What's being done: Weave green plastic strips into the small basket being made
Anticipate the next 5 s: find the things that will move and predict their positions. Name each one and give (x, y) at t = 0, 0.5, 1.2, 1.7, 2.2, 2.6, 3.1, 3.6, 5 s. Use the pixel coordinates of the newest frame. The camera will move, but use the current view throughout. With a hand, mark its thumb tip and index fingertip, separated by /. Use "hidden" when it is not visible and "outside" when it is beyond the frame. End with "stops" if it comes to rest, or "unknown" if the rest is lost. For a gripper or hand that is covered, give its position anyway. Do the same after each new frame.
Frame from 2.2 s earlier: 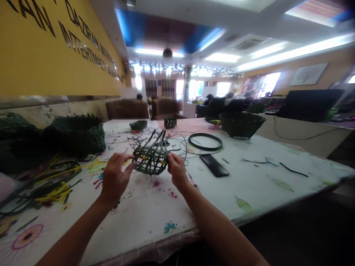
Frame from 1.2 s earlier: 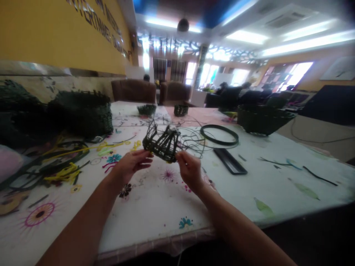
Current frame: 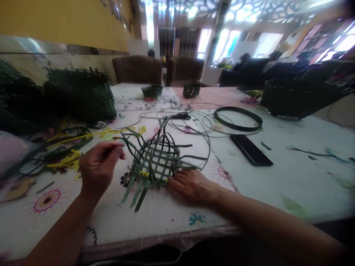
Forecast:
short yellow tie strip: (144, 174) (145, 173) (146, 175) (147, 177) (146, 178) (146, 178) (144, 179) (144, 177) (144, 182)
left hand: (121, 146)/(121, 142) (150, 164)/(153, 165) (143, 172)/(144, 173) (144, 176)/(142, 177) (145, 176)/(144, 179) (142, 177)/(143, 179) (139, 179)/(143, 178) (149, 167)/(145, 170) (146, 176)/(136, 180)

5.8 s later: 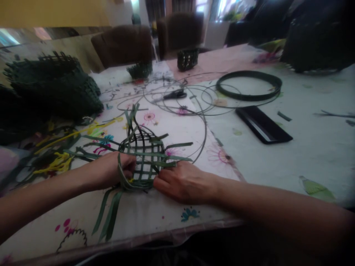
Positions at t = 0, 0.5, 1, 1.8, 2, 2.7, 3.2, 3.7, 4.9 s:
small unfinished green woven basket: (141, 161) (142, 162) (143, 163) (141, 163) (142, 163) (142, 159) (142, 161) (142, 159) (153, 134)
left hand: (127, 175)/(128, 176) (131, 176)/(132, 175) (133, 174)/(133, 172) (135, 182)/(126, 184) (141, 174)/(131, 179) (136, 173)/(127, 178) (133, 178)/(132, 183) (134, 174)/(127, 179) (136, 137)/(137, 139)
right hand: (160, 182)/(163, 186) (160, 183)/(164, 188) (160, 185)/(162, 189) (159, 185)/(163, 188) (159, 185)/(163, 189) (160, 183)/(163, 187) (161, 182)/(164, 186) (163, 181)/(164, 186) (177, 131)/(187, 144)

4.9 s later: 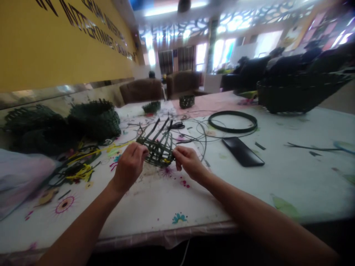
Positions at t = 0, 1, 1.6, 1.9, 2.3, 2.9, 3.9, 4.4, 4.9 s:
left hand: (146, 152)/(147, 154) (142, 153)/(142, 148) (143, 154)/(143, 153) (143, 155)/(143, 155) (143, 157)/(143, 158) (145, 156)/(145, 156) (145, 158)/(145, 157) (145, 155)/(148, 163) (144, 156)/(145, 161)
right hand: (172, 151)/(179, 160) (172, 150)/(178, 160) (171, 153)/(177, 164) (169, 159)/(174, 169) (173, 153)/(178, 164) (174, 153)/(178, 165) (175, 149)/(178, 159) (171, 151)/(177, 161) (172, 150)/(178, 161)

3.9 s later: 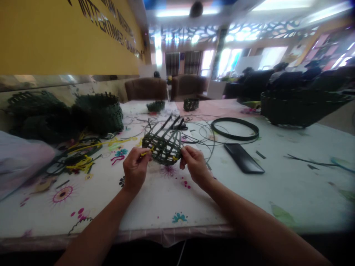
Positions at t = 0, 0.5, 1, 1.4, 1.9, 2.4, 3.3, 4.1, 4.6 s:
short yellow tie strip: (146, 152) (145, 152) (145, 152) (145, 155) (147, 152) (151, 157) (152, 155) (170, 167) hidden
left hand: (151, 154)/(150, 153) (151, 151)/(152, 159) (149, 152)/(150, 158) (152, 155)/(150, 159) (150, 151)/(149, 160) (149, 158)/(150, 157) (153, 158)/(150, 161) (169, 174)/(164, 182) (145, 152)/(142, 143)

